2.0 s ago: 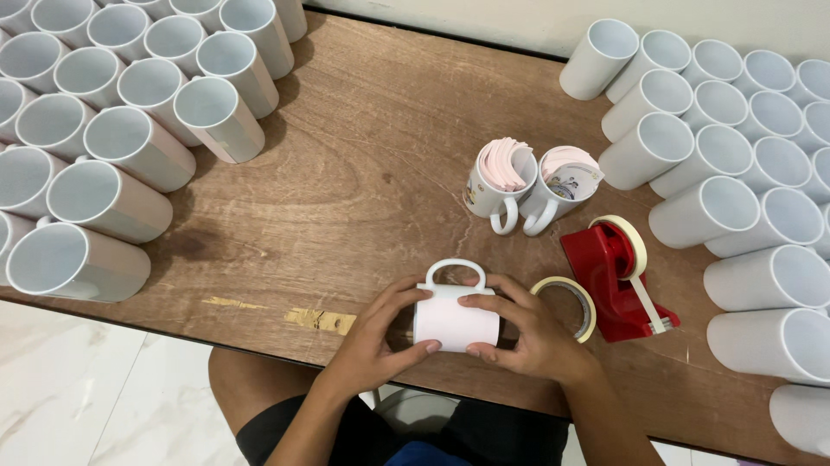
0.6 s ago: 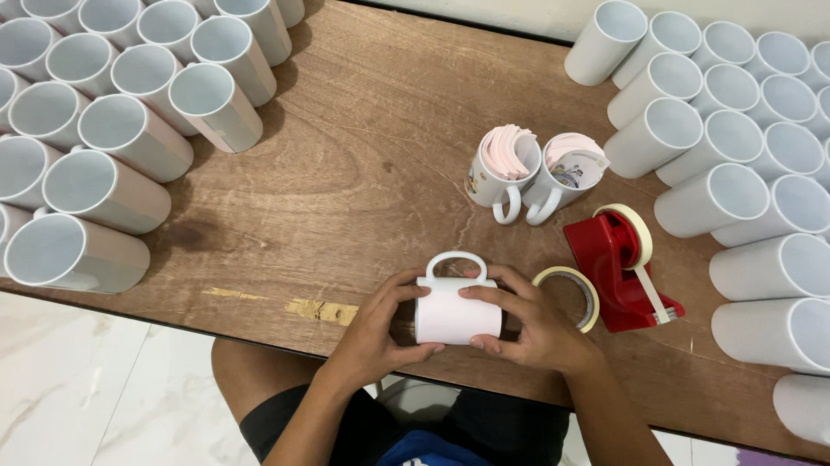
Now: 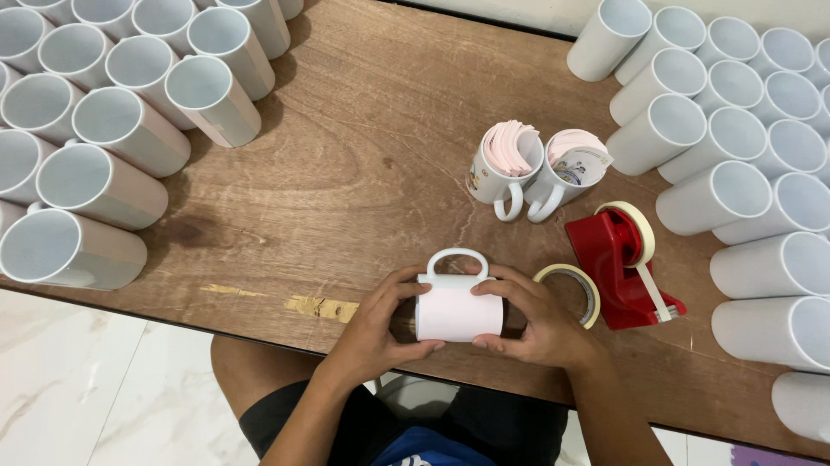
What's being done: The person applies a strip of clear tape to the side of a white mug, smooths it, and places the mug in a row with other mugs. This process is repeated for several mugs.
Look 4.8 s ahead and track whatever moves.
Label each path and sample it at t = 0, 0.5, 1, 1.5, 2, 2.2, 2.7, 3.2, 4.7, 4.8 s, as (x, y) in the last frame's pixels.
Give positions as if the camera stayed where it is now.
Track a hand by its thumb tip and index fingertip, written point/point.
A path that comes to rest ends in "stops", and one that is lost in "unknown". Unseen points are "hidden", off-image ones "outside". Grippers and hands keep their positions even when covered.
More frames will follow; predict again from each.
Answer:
right hand: (474, 344)/(475, 290) (486, 352)/(486, 286) (675, 301)/(670, 297) (678, 303)/(673, 305) (681, 328)/(703, 313) (677, 333)/(712, 338) (657, 329)/(666, 324) (493, 299)/(491, 297) (461, 297)/(499, 292) (460, 293)/(498, 290)

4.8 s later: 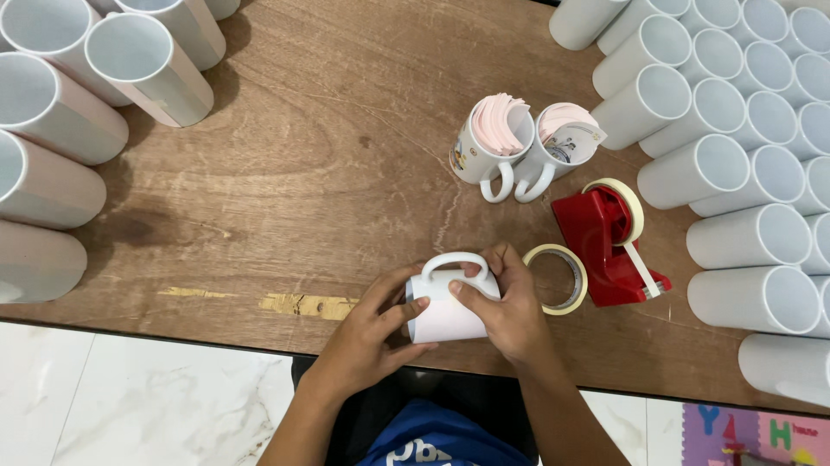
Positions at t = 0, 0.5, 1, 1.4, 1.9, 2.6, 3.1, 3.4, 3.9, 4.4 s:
left hand: (436, 344)/(431, 299) (436, 344)/(431, 297) (437, 343)/(430, 291) (439, 345)/(430, 294) (441, 346)/(432, 292) (437, 344)/(427, 293) (439, 344)/(429, 290) (438, 344)/(431, 290) (442, 344)/(430, 291) (442, 342)/(422, 281)
right hand: (453, 283)/(492, 277) (448, 276)/(489, 270) (451, 318)/(482, 269) (453, 319)/(476, 259) (480, 337)/(475, 260) (655, 284)/(646, 273) (667, 284)/(658, 287) (667, 303)/(697, 295) (659, 307)/(690, 301) (505, 333)/(536, 349)

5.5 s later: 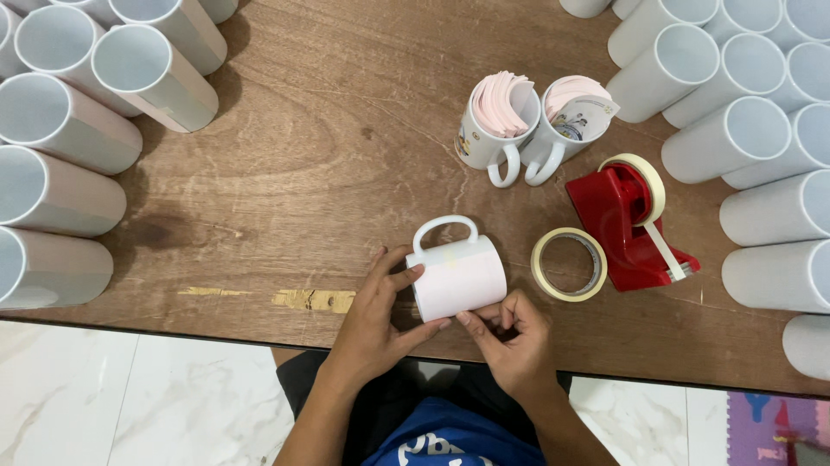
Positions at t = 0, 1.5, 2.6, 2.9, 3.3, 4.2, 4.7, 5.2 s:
white mug: (456, 276) (452, 272) (452, 269) (452, 267) (452, 265) (466, 276) (473, 290) (456, 278)
left hand: (446, 326)/(421, 270) (444, 321)/(418, 260) (448, 322)/(410, 251) (458, 308)/(412, 247) (450, 307)/(412, 252) (462, 338)/(438, 295) (466, 346)/(429, 266) (434, 273)/(408, 231)
right hand: (463, 316)/(506, 332) (457, 320)/(486, 287) (461, 303)/(490, 296) (466, 302)/(487, 285) (464, 301)/(487, 286) (480, 313)/(501, 298) (504, 335)/(515, 290) (616, 175)/(620, 169)

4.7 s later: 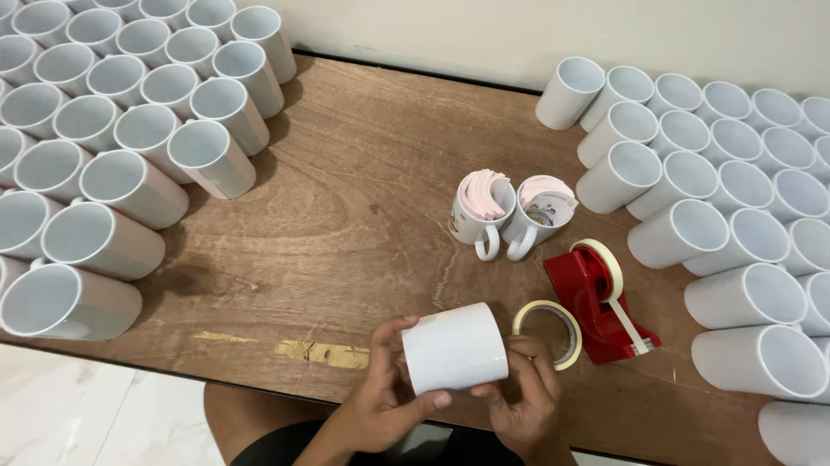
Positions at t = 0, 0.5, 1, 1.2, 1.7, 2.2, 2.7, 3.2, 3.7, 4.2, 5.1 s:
white mug: (454, 348) (442, 339) (450, 338) (449, 335) (449, 335) (449, 330) (444, 329) (446, 331) (447, 334) stops
printed transfer paper sheet: (550, 206) (550, 206) (555, 205) (555, 205) (550, 200) (506, 252) (447, 328) (450, 334) stops
left hand: (444, 398)/(417, 324) (423, 332)/(403, 295) (440, 340)/(419, 300) (451, 362)/(422, 303) (452, 361)/(421, 309) (442, 351)/(419, 310) (428, 350)/(428, 317) (436, 351)/(432, 319) (446, 369)/(424, 313) (447, 369)/(429, 315) (448, 371)/(431, 316)
right hand: (478, 390)/(492, 352) (575, 258)/(579, 253) (554, 204)/(563, 187) (551, 203)/(563, 190) (570, 193)/(576, 194) (530, 263)/(528, 264) (426, 376)/(428, 362) (470, 353)/(461, 317) (468, 352)/(455, 311) (469, 355)/(460, 316) (483, 335)/(473, 308)

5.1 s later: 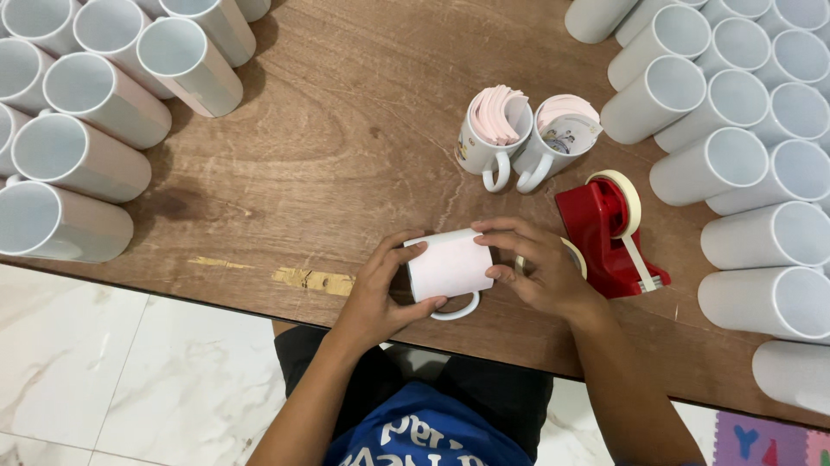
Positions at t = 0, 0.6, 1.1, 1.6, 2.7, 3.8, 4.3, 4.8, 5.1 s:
right hand: (483, 266)/(474, 238) (694, 288)/(694, 278) (649, 271)/(638, 274) (673, 290)/(696, 276) (477, 251)/(476, 250) (435, 243)/(433, 202) (432, 236)/(425, 206) (436, 272)/(433, 216) (508, 288)/(510, 254)

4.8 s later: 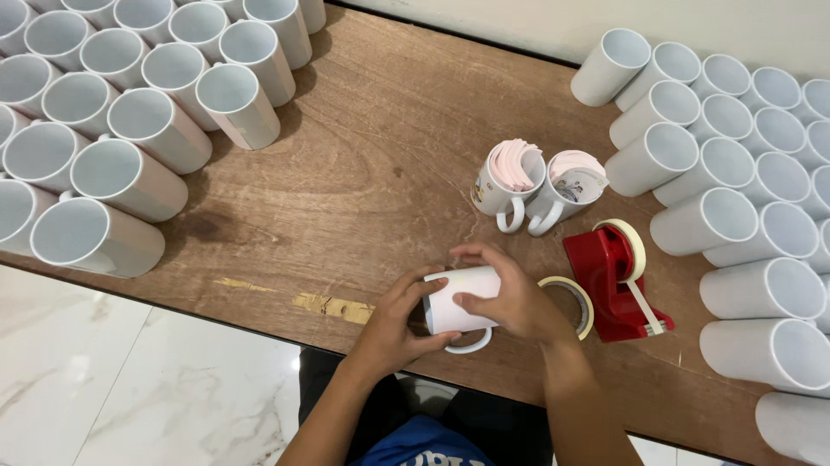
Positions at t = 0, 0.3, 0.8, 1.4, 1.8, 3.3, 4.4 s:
right hand: (454, 303)/(452, 251) (525, 322)/(528, 290) (652, 307)/(645, 308) (671, 316)/(675, 304) (666, 336)/(701, 346) (627, 352)/(646, 340) (492, 349)/(486, 356)

